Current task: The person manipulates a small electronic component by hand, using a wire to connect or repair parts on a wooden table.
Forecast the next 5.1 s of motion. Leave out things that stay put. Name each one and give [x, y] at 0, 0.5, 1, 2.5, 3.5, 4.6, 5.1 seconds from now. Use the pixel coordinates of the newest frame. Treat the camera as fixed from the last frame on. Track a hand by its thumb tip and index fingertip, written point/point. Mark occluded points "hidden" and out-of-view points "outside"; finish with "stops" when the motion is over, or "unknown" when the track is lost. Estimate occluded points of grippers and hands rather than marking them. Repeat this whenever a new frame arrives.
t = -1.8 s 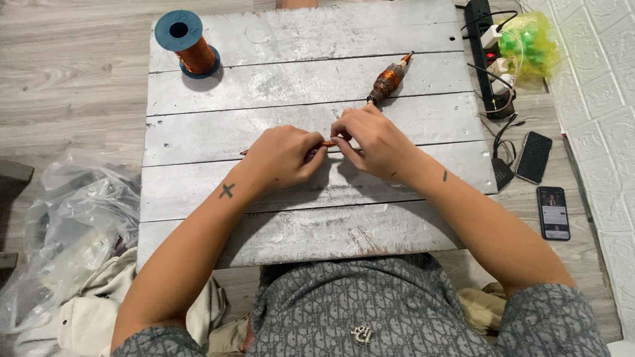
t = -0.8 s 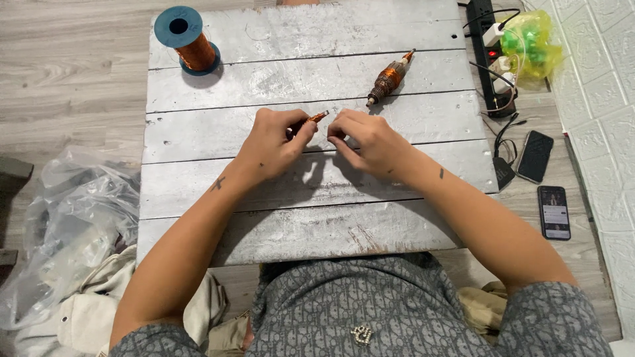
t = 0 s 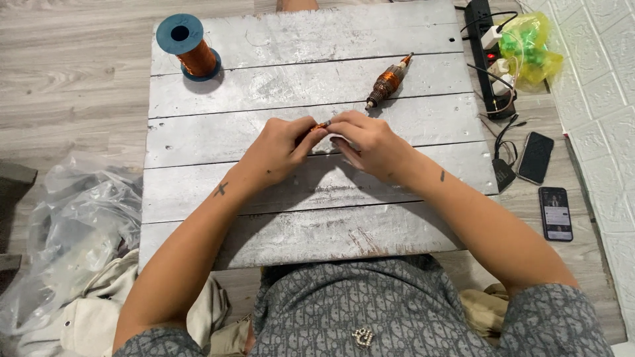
thin stick wound with copper wire: [302, 137] [289, 124] [284, 121] [299, 127] [302, 159] [301, 136] [296, 131]
left hand: [321, 128]/[313, 143] [309, 116]/[300, 133] [306, 110]/[303, 127] [317, 126]/[311, 124] [324, 165]/[318, 158] [324, 131]/[321, 133] [316, 124]/[315, 126]
right hand: [334, 137]/[327, 132] [366, 96]/[353, 71] [340, 111]/[334, 89] [338, 123]/[339, 116] [327, 138]/[331, 139] [329, 143]/[331, 139] [336, 130]/[336, 129]

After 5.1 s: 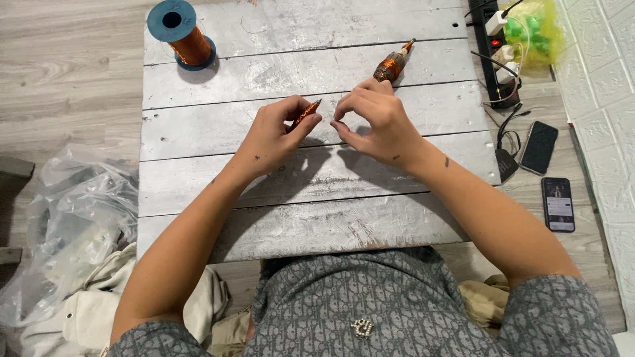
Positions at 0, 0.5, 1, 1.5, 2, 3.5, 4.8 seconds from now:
thin stick wound with copper wire: [296, 122] [297, 123] [298, 125] [302, 129] [307, 134] [296, 123] [307, 152]
left hand: [316, 115]/[316, 117] [318, 116]/[317, 117] [321, 119]/[319, 120] [322, 126]/[322, 124] [325, 129]/[329, 124] [319, 116]/[318, 120] [329, 158]/[323, 149]
right hand: [337, 121]/[337, 120] [336, 117]/[332, 112] [337, 113]/[332, 109] [342, 116]/[342, 123] [343, 112]/[342, 120] [329, 121]/[326, 116] [333, 133]/[334, 135]

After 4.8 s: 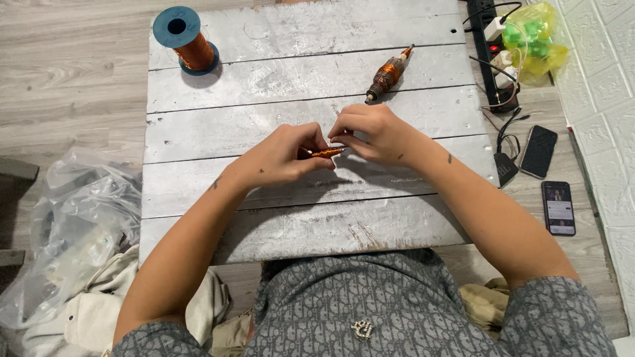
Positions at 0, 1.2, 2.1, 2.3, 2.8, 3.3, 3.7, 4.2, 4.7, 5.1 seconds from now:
thin stick wound with copper wire: [309, 155] [305, 131] [278, 111] [271, 103] [289, 116] [313, 147] [302, 139] [307, 129] [312, 140] [304, 136]
left hand: [330, 161]/[324, 152] [324, 131]/[321, 129] [293, 100]/[302, 111] [281, 90]/[292, 103] [306, 110]/[306, 113] [324, 150]/[320, 148] [314, 143]/[314, 139] [318, 131]/[315, 128] [324, 141]/[321, 145] [316, 137]/[315, 140]
right hand: [333, 136]/[335, 138] [336, 133]/[338, 135] [336, 120]/[333, 125] [335, 114]/[333, 122] [326, 131]/[317, 109] [332, 133]/[331, 138] [332, 139]/[328, 140] [335, 135]/[335, 134] [336, 120]/[333, 119] [332, 128]/[329, 125]

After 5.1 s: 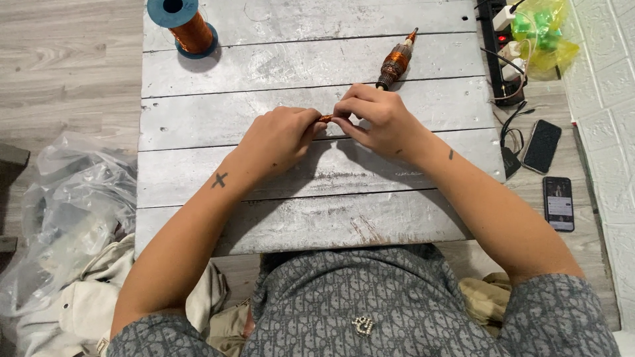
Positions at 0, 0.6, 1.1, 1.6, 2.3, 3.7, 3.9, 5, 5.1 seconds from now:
thin stick wound with copper wire: [306, 125] [304, 120] [309, 138] [304, 129] [309, 129] [304, 132] [304, 128] [310, 134] [310, 132]
left hand: [318, 126]/[317, 129] [317, 116]/[318, 117] [322, 137]/[326, 147] [317, 120]/[317, 136] [325, 135]/[329, 138] [320, 127]/[320, 135] [317, 119]/[318, 129] [327, 132]/[326, 130] [326, 129]/[328, 125]
right hand: [335, 117]/[333, 114] [336, 125]/[331, 124] [334, 122]/[329, 122] [335, 127]/[332, 125] [333, 126]/[337, 128] [333, 127]/[335, 128] [333, 127]/[333, 127] [338, 116]/[335, 113] [338, 117]/[335, 114]

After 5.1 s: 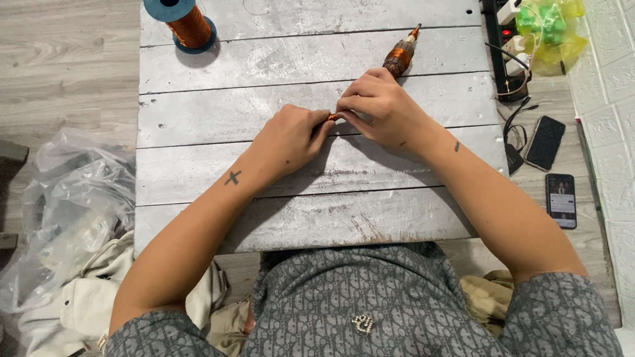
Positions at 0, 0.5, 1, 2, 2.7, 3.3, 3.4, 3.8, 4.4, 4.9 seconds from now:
thin stick wound with copper wire: [313, 127] [314, 118] [316, 109] [298, 100] [298, 110] [286, 98] [275, 85] [267, 77] [203, 66] [159, 44]
motor armature with copper windings: [400, 56] [400, 56] [400, 56] [393, 71] [389, 57] [380, 75] [382, 76] [382, 73] [402, 60] [437, 29]
left hand: [329, 124]/[330, 120] [331, 110]/[334, 106] [337, 100]/[337, 115] [315, 91]/[307, 113] [319, 102]/[303, 120] [305, 89]/[302, 105] [292, 75]/[293, 91] [283, 66]/[282, 83] [195, 18]/[209, 47] [162, 16]/[177, 40]
right hand: [341, 111]/[338, 108] [342, 112]/[341, 110] [372, 88]/[362, 83] [408, 74]/[385, 56] [383, 78]/[390, 29] [377, 92]/[379, 55] [379, 92]/[378, 58] [386, 89]/[378, 55] [412, 70]/[400, 39] [442, 45]/[440, 10]

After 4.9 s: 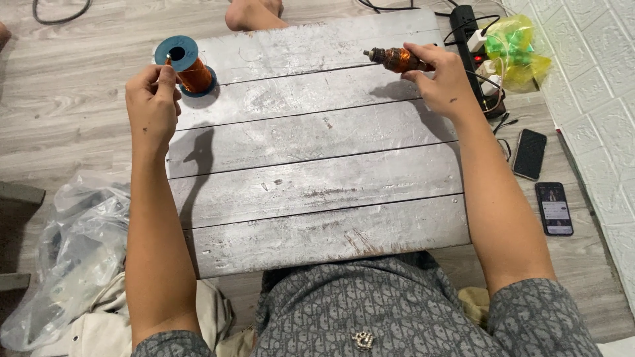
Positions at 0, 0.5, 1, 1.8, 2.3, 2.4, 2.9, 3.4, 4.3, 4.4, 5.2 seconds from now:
thin stick wound with copper wire: [165, 89] [235, 118] [305, 216] [265, 61] [307, 137] [293, 68] [234, 158] [137, 86] [146, 107] [163, 110] [256, 157]
motor armature with copper windings: [399, 60] [390, 61] [381, 68] [382, 105] [378, 81] [372, 105] [407, 54] [419, 64] stops
left hand: [168, 66]/[181, 85] [256, 110]/[254, 122] [329, 231]/[315, 239] [275, 7]/[279, 30] [336, 121]/[345, 144] [315, 46]/[333, 67] [257, 139]/[246, 165] [91, 50]/[119, 63] [126, 73]/[144, 104] [149, 79]/[165, 111] [275, 149]/[278, 167]
right hand: [409, 72]/[404, 44] [395, 76]/[394, 48] [389, 79]/[392, 54] [394, 111]/[374, 96] [387, 93]/[383, 65] [388, 110]/[373, 88] [412, 69]/[412, 42] [425, 78]/[417, 55] [414, 78]/[421, 44] [389, 76]/[394, 35] [311, 112]/[299, 116]

